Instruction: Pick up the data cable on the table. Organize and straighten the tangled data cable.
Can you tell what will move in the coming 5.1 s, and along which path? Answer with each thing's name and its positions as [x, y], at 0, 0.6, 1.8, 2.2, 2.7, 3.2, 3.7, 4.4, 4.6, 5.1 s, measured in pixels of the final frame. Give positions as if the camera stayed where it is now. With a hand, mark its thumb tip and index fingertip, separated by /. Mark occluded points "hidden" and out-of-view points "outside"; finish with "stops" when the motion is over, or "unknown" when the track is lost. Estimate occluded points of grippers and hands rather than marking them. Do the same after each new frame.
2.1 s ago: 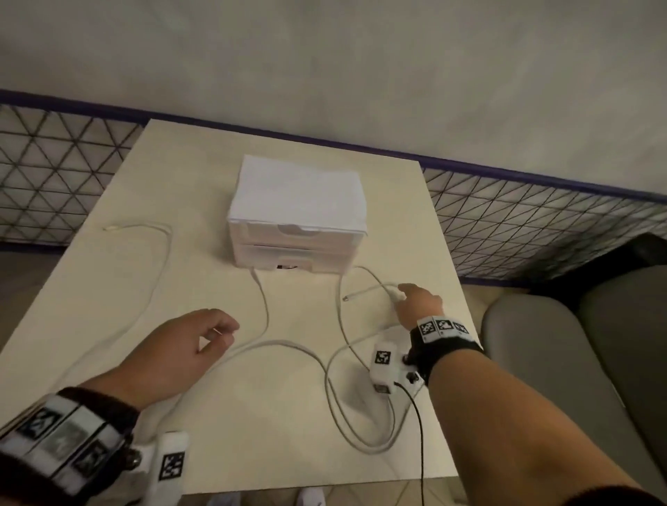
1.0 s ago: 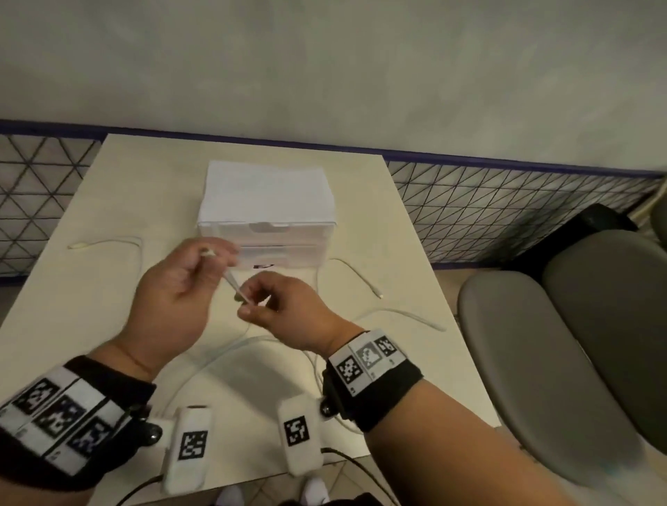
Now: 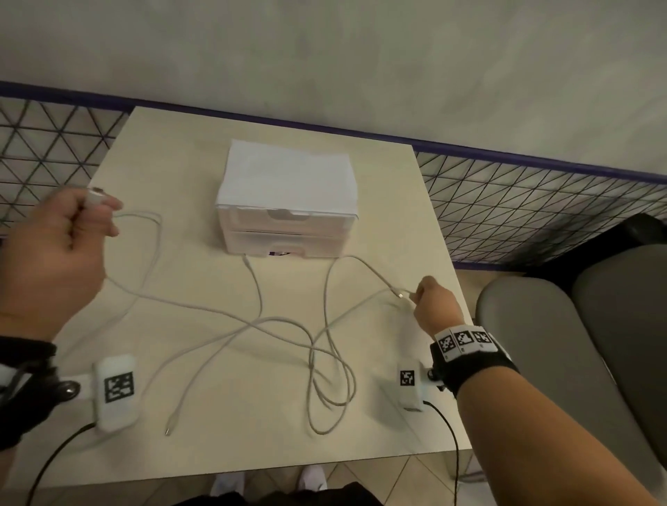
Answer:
bunch of white data cables: [287, 329] [232, 332] [135, 346] [173, 321] [235, 317] [271, 229] [340, 312] [330, 253] [324, 250] [314, 287]
left hand: [79, 204]/[99, 211] [239, 233]/[264, 243] [78, 254]/[103, 263] [202, 194]/[237, 190] [202, 95]/[238, 129] outside [344, 251]/[344, 273] [282, 216]/[276, 241] [269, 216]/[265, 241] [294, 251]/[279, 273]
right hand: [413, 296]/[418, 297] [270, 289]/[254, 294] [185, 252]/[180, 248] [232, 222]/[233, 222] [230, 245]/[221, 251] [358, 261]/[356, 263] [354, 248]/[360, 255] [429, 235]/[421, 239] [432, 272]/[426, 274] [322, 260]/[328, 244]

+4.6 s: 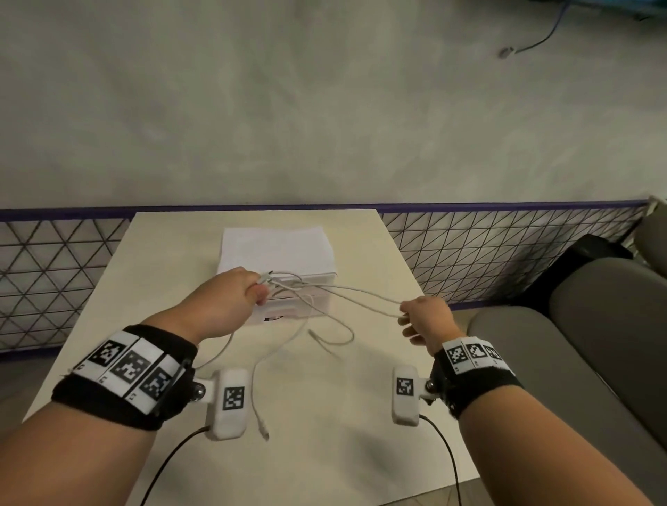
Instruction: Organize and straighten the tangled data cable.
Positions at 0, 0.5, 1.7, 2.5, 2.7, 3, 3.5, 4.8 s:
bunch of white data cables: [307, 297] [304, 328] [297, 323] [290, 294] [290, 293] [289, 305] [273, 355] [261, 356]
left hand: [262, 282]/[261, 303] [285, 307]/[276, 327] [269, 305]/[257, 325] [203, 310]/[194, 331] [182, 312]/[177, 332] [198, 318]/[190, 339] [203, 327]/[198, 350] [258, 291]/[270, 303]
right hand: [404, 309]/[401, 312] [309, 311]/[313, 298] [307, 314]/[300, 298] [419, 262]/[416, 266] [444, 287]/[437, 292] [404, 342]/[396, 345] [400, 366]/[399, 359] [262, 302]/[251, 289]

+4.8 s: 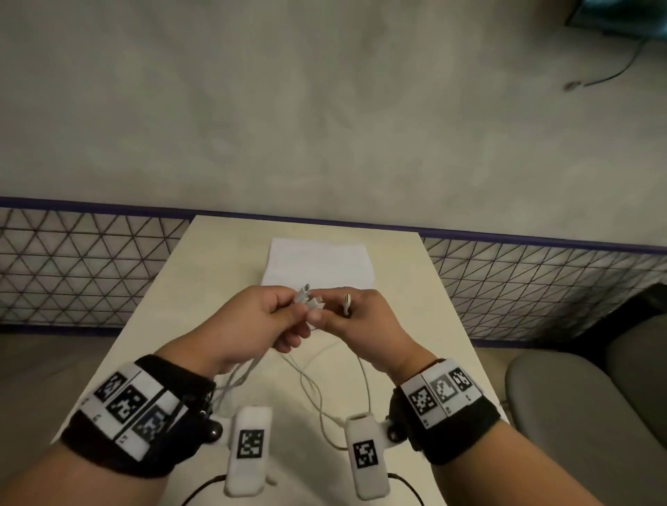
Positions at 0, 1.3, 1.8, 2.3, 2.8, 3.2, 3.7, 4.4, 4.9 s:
bunch of white data cables: [302, 365] [314, 370] [314, 375] [331, 383] [331, 383] [346, 405] [341, 385] [359, 348] [363, 365]
left hand: [306, 302]/[315, 315] [330, 299]/[341, 295] [329, 289]/[339, 292] [329, 274]/[343, 282] [223, 239]/[243, 251] [362, 346]/[359, 364] [303, 247]/[307, 253] [236, 231]/[243, 232] [280, 285]/[286, 300]
right hand: [309, 313]/[300, 299] [342, 300]/[344, 273] [339, 294]/[340, 274] [336, 309]/[336, 319] [415, 389]/[412, 389] [384, 327]/[370, 325] [373, 326]/[371, 330] [386, 268]/[387, 269] [432, 271]/[430, 263]

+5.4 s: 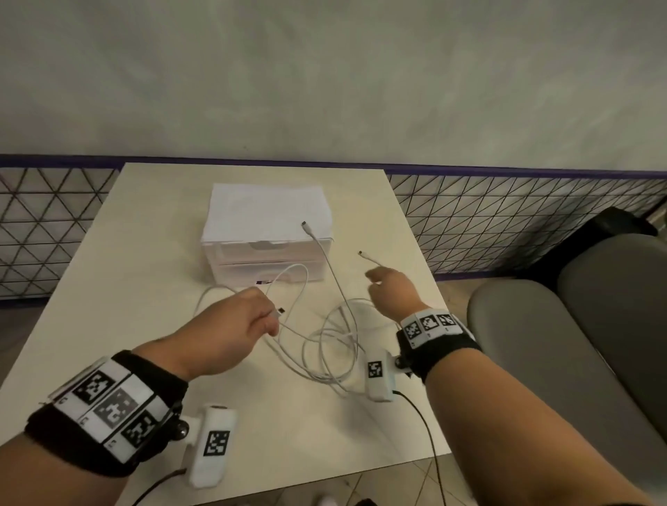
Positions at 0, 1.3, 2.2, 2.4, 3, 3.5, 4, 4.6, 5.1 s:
bunch of white data cables: [318, 334] [275, 294] [323, 283] [296, 300] [270, 255] [302, 261] [320, 249] [290, 244] [306, 278]
left hand: [274, 315]/[276, 332] [22, 95]/[65, 99] [185, 149]/[211, 167] [119, 102]/[157, 130] [108, 120]/[152, 155] [258, 245]/[267, 266] [274, 255]/[287, 269] [232, 255]/[250, 266] [239, 268]/[245, 284]
right hand: [376, 288]/[368, 276] [300, 312]/[298, 318] [334, 280]/[320, 271] [344, 293]/[332, 286] [303, 294]/[302, 281] [308, 224]/[306, 228] [368, 146]/[363, 153] [375, 177]/[361, 158] [373, 175]/[361, 162]

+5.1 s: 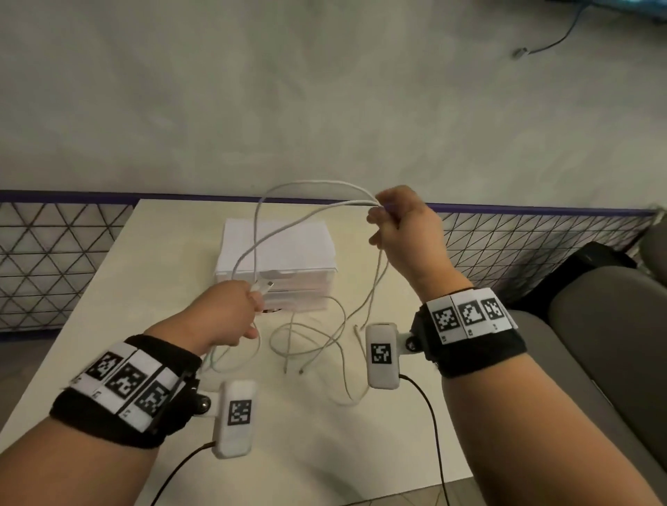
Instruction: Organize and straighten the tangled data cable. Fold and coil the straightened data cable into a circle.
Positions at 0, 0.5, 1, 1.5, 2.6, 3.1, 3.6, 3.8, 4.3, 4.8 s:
bunch of white data cables: [318, 303] [318, 304] [330, 310] [337, 304] [324, 308] [301, 332] [303, 327] [304, 336] [290, 352] [292, 351]
left hand: [257, 294]/[261, 308] [238, 324]/[242, 331] [299, 276]/[302, 293] [245, 218]/[257, 229] [273, 299]/[278, 312] [289, 272]/[305, 279] [294, 252]/[310, 246] [291, 255]/[311, 246] [283, 248]/[303, 263] [270, 231]/[297, 240]
right hand: [376, 213]/[366, 202] [370, 236]/[361, 234] [345, 260]/[340, 253] [383, 272]/[383, 272] [377, 356]/[381, 348] [335, 313]/[339, 315] [306, 262]/[305, 275] [293, 266]/[298, 281] [284, 243]/[267, 218] [280, 238]/[276, 202]

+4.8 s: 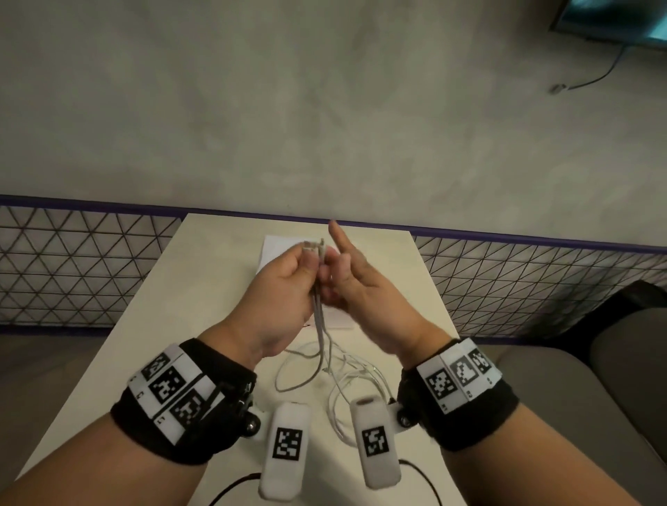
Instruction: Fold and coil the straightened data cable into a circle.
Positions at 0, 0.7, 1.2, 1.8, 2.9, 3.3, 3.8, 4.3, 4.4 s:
bunch of white data cables: [329, 363] [348, 384] [349, 313] [341, 262] [266, 253] [323, 291] [329, 355] [328, 367] [324, 365]
left hand: [316, 250]/[341, 260] [329, 312]/[335, 314] [222, 209]/[237, 227] [283, 270]/[299, 289] [245, 225]/[257, 233] [313, 268]/[326, 287] [283, 289]/[288, 316] [294, 294]/[294, 320] [278, 273]/[282, 296]
right hand: [327, 257]/[322, 224] [344, 310]/[331, 314] [339, 317]/[345, 334] [350, 309]/[363, 337] [385, 372]/[381, 352] [344, 239]/[330, 248] [370, 297]/[379, 243] [311, 304]/[308, 303] [323, 293]/[321, 302]

